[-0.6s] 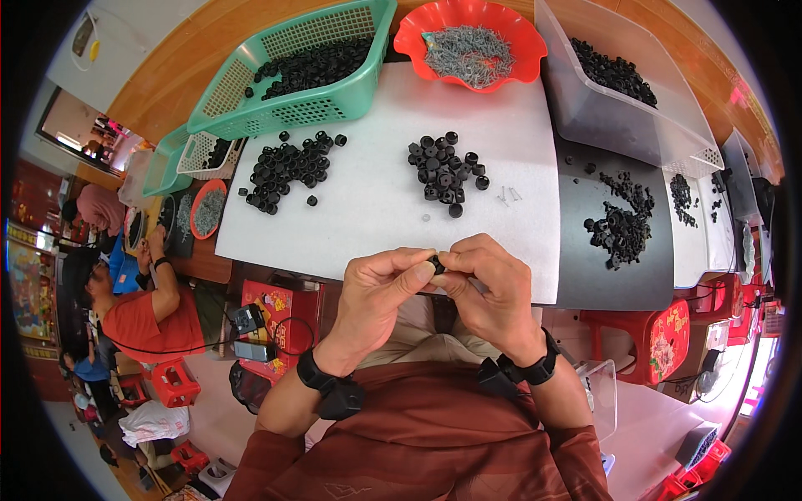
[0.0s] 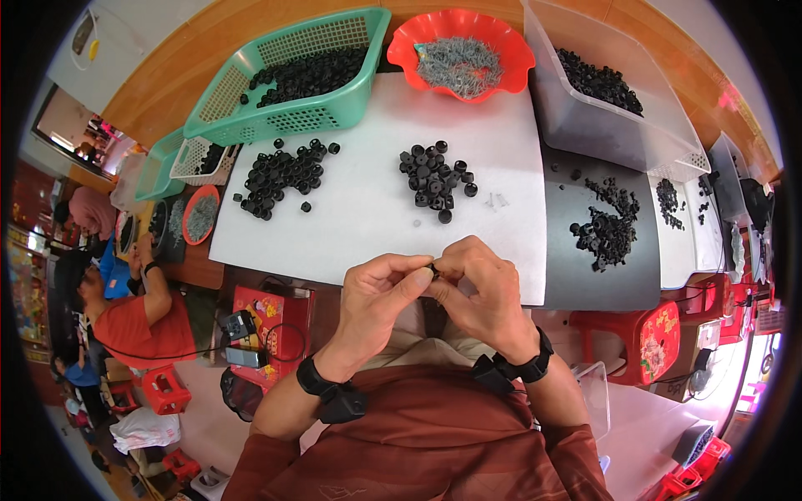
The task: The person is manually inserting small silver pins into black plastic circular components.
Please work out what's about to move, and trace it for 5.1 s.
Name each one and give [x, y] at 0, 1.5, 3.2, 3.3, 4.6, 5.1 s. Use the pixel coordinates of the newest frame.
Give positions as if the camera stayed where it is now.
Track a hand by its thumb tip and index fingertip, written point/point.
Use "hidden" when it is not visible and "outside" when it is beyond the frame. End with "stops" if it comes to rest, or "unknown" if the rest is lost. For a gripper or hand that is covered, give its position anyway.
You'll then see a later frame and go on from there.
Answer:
black plastic circular component: [306, 207] [306, 207] [306, 207] [306, 207] [431, 284] [431, 300]
small silver pin: [493, 200] hidden hidden hidden [429, 284] hidden
left hand: [423, 276]/[430, 259] [440, 287]/[432, 273] [306, 210]/[295, 190] [308, 214]/[298, 194] [429, 296]/[419, 263] [428, 304]/[418, 275]
right hand: [430, 283]/[437, 268] [519, 204]/[513, 202] [535, 225]/[532, 212] [533, 227]/[531, 214] [443, 283]/[437, 273] [447, 307]/[424, 284]

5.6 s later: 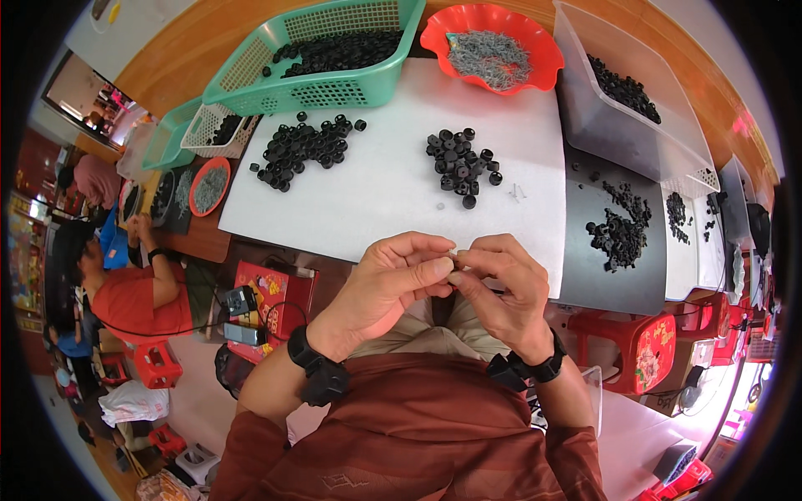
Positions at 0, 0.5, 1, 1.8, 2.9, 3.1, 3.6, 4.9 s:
black plastic circular component: [455, 263] [456, 260] [482, 248] [487, 252] [465, 243] [454, 240] [443, 241] [449, 250]
black plastic round cap: [360, 125] [360, 125] [360, 125] [369, 132] [420, 223] [426, 230] [436, 238] [446, 249]
small silver pin: hidden hidden [472, 243] [475, 250] [454, 240] [444, 238] hidden hidden
left hand: [439, 265]/[450, 245] [440, 258]/[447, 246] [384, 169]/[381, 148] [366, 139]/[368, 129] [408, 227]/[417, 211] [407, 230]/[420, 216] [416, 237]/[429, 223] [431, 249]/[443, 235]
right hand: [456, 275]/[459, 253] [457, 270]/[459, 250] [476, 255]/[487, 235] [481, 261]/[489, 241] [462, 252]/[469, 231] [454, 249]/[461, 229] [447, 252]/[452, 230] [457, 260]/[456, 242]

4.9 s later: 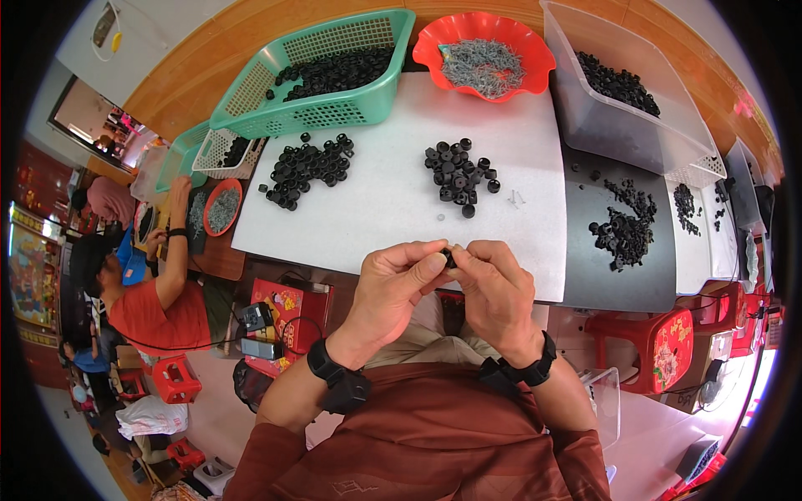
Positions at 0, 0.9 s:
left hand: [432, 259]/[445, 244] [446, 273]/[455, 258]

